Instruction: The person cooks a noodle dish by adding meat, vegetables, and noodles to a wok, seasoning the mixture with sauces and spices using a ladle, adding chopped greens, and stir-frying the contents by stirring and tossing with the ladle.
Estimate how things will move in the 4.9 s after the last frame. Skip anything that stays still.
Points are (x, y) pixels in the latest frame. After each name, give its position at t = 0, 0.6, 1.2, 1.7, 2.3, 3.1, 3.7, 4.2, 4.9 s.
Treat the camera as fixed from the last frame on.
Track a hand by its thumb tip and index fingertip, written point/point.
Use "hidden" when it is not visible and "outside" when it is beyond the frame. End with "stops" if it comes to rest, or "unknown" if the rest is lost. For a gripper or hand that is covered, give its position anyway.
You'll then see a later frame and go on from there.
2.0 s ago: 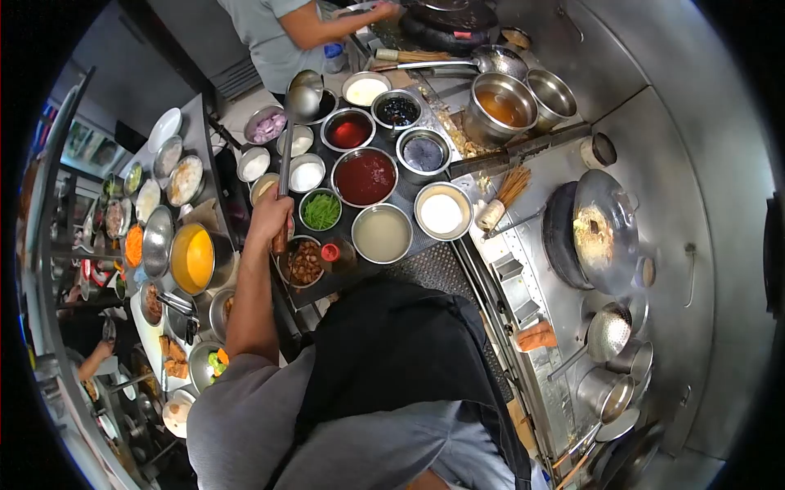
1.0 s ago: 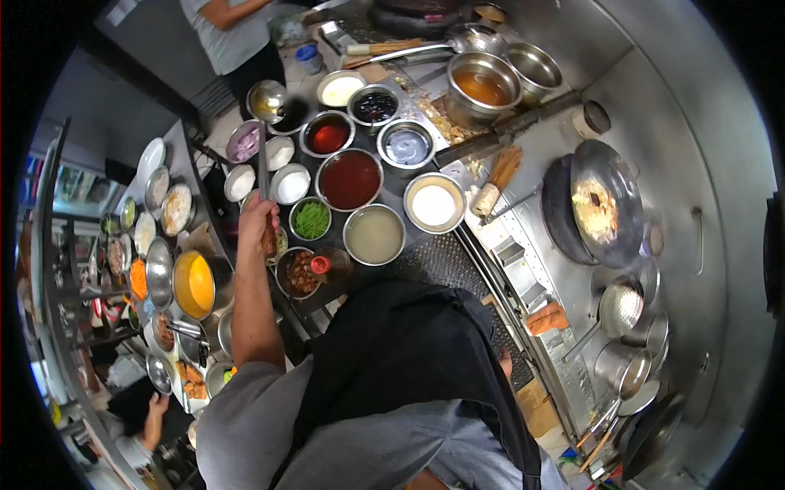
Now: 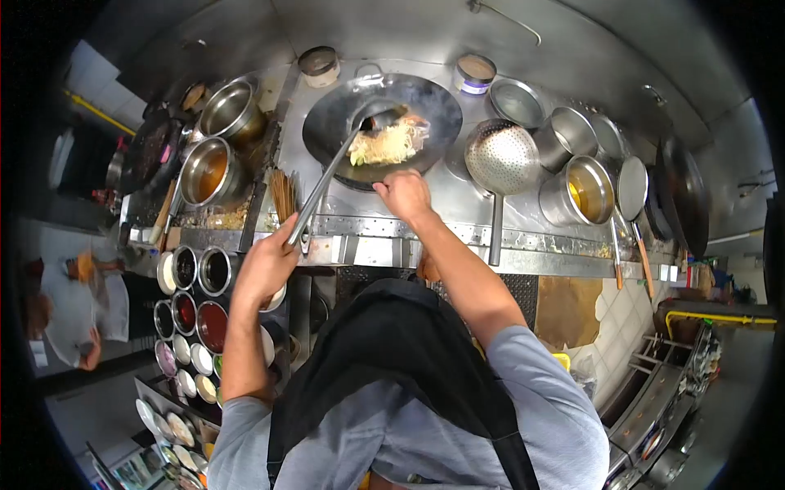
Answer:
long steel ladle with wooden handle: (331, 169) (314, 177) (313, 196) (323, 169) (358, 163) (333, 144) (311, 181) (319, 158) (337, 150)
black wok with noodles: (383, 126) (380, 149) (379, 135) (380, 136) (381, 128) (381, 121) (387, 119) (379, 118) (378, 119)
left hand: (295, 253)/(293, 215) (256, 262)/(265, 224) (252, 272)/(265, 236) (276, 249)/(280, 213) (333, 189)/(349, 187) (325, 173)/(326, 147) (249, 249)/(259, 218) (323, 212)/(313, 189) (280, 192)/(301, 166)
right hand: (377, 188)/(387, 190) (363, 231)/(376, 235) (356, 198)/(370, 202) (367, 207)/(379, 209) (365, 185)/(376, 186) stops

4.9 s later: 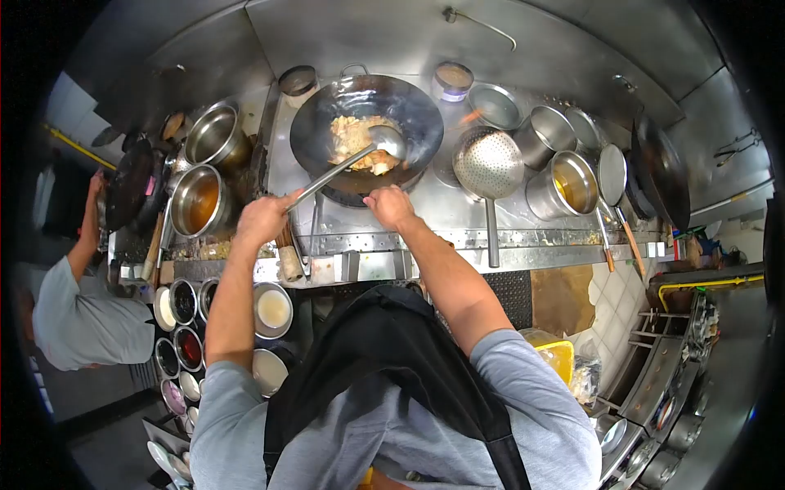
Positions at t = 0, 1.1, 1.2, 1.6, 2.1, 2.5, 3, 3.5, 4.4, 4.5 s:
long steel ladle with wooden handle: (337, 169) (332, 207) (328, 210) (315, 211) (317, 176) (341, 147) (326, 191) (333, 218) (349, 170) (353, 150)
black wok with noodles: (367, 135) (374, 168) (376, 176) (370, 145) (367, 136) stops
left hand: (284, 216)/(302, 188) (299, 288)/(299, 257) (294, 300)/(293, 265) (276, 280)/(276, 248) (319, 232)/(306, 210) (313, 198)/(317, 172) (287, 276)/(288, 244) (324, 288)/(312, 265) (335, 259)/(323, 229) (340, 244)/(329, 212)
right hand: (366, 200)/(374, 203) (376, 269)/(383, 269) (379, 280)/(385, 280) (364, 208)/(371, 209) (367, 202)/(369, 197) (433, 313)/(435, 308) (461, 371)/(462, 370) (488, 377)/(488, 373) (485, 364)/(487, 360) (479, 368)/(481, 364)

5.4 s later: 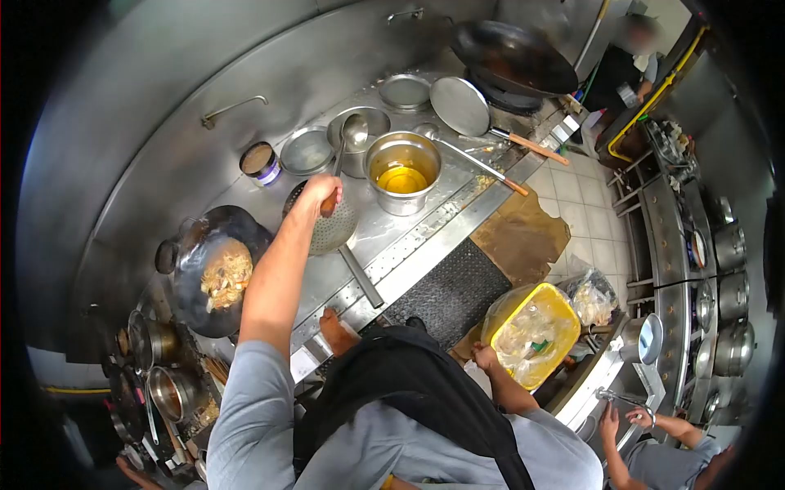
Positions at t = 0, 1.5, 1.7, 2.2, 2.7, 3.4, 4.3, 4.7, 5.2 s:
long steel ladle with wooden handle: (340, 157) (187, 342) (205, 355) (212, 374) (213, 380) (216, 367) (209, 313) (205, 317) (222, 334)
black wok with noodles: (223, 271) (223, 271) (223, 273) (224, 287) (223, 292) (222, 282) (217, 274) stops
left hand: (340, 183)/(340, 188) (211, 385)/(201, 368) (227, 396)/(217, 379) (226, 426)/(215, 406) (226, 436)/(215, 415) (231, 418)/(218, 399) (216, 366)/(207, 347) (227, 360)/(213, 344) (325, 439)/(324, 436)
right hand: (472, 349)/(472, 342) (249, 353)/(241, 341) (240, 341)/(240, 332) (238, 358)/(246, 356) (233, 358)/(241, 356) (234, 344)/(242, 341) (405, 389)/(411, 381) (427, 387)/(428, 377) (474, 393)/(479, 391)

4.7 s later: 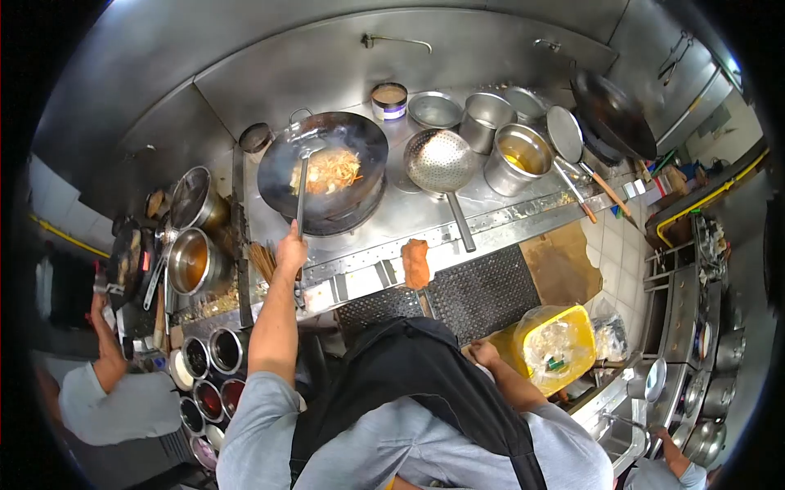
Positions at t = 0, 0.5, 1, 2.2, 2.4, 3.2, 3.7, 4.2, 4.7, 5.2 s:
long steel ladle with wooden handle: (302, 190) (310, 214) (310, 214) (310, 214) (310, 214) (310, 214) (310, 214) (310, 214) (303, 201) (303, 203)
folded orange cloth: (416, 263) (416, 263) (416, 263) (416, 263) (416, 263) (416, 263) (416, 263) (416, 263) (408, 263) (383, 232)
left hand: (303, 241)/(294, 220) (361, 364)/(359, 362) (377, 443)/(378, 442) (372, 437)/(373, 437) (375, 439)/(373, 436) (378, 447)/(373, 441) (378, 413)/(381, 412) (365, 364)/(369, 356) (303, 255)/(293, 233) (277, 255)/(279, 231)
right hand: (467, 352)/(469, 344) (500, 377)/(503, 377) (490, 351)/(489, 355) (470, 393)/(473, 391) (456, 401)/(460, 393) (475, 410)/(477, 407) (485, 395)/(482, 397) (441, 281)/(444, 273) (401, 262)/(410, 249) (383, 217)/(371, 227)

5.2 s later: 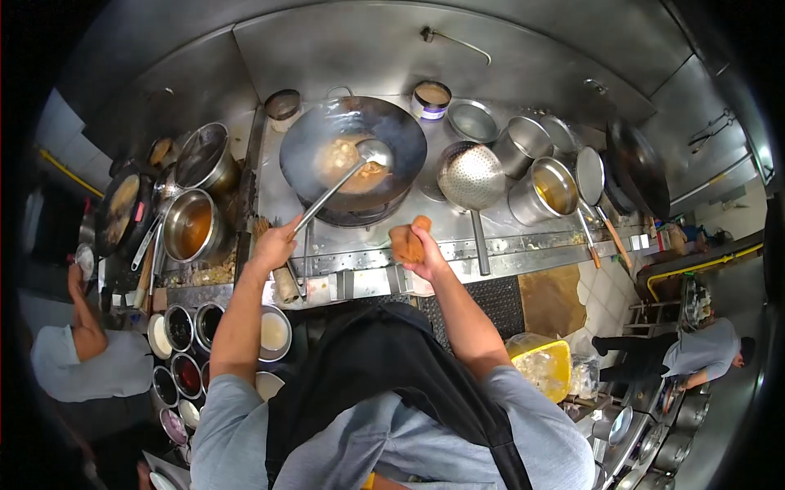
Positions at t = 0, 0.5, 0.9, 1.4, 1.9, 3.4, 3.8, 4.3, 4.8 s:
long steel ladle with wooden handle: (331, 192) (306, 223) (321, 220) (324, 227) (330, 229) (316, 211) (328, 183) (315, 206) (332, 232)
black wok with noodles: (353, 154) (354, 160) (361, 178) (358, 178) (362, 176) (360, 154) (360, 154) (357, 157) (365, 182)
folded orange cloth: (408, 241) (377, 219) (380, 268) (378, 262) (381, 256) (458, 315) (422, 270) (376, 217) (385, 273)
left hand: (294, 244)/(300, 217) (265, 297)/(266, 266) (297, 295)/(292, 266) (298, 300)/(294, 268) (307, 300)/(303, 269) (329, 261)/(314, 244) (315, 239)/(311, 214) (295, 267)/(293, 236) (305, 306)/(304, 272)
right hand: (415, 228)/(398, 234) (374, 211)/(368, 212) (377, 261)/(367, 257) (377, 256)/(363, 256) (380, 248)/(367, 248) (456, 302)/(449, 304) (428, 251)/(413, 257) (371, 209)/(363, 213) (381, 267)/(372, 264)

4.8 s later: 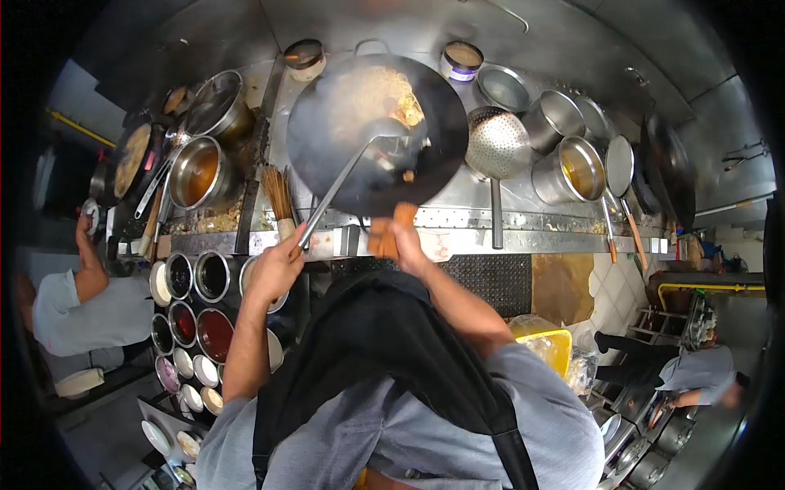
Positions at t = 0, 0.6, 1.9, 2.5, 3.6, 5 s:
long steel ladle with wooden handle: (337, 184) (335, 185) (332, 142) (348, 136) (344, 146) (344, 146)
black wok with noodles: (378, 135) (377, 146) (374, 108) stops
folded orange cloth: (390, 233) (396, 246) (459, 274) (478, 281) (460, 379) (465, 391)
left hand: (298, 260)/(301, 224) (301, 270)/(299, 234) (276, 184)/(290, 158) (337, 193)/(331, 167) (338, 373)/(341, 371) (342, 391)/(339, 386)
right hand: (387, 226)/(377, 222) (396, 233)/(385, 228) (455, 260)/(446, 266) (475, 269)/(471, 269) (453, 373)/(458, 376) (452, 395)/(460, 392)

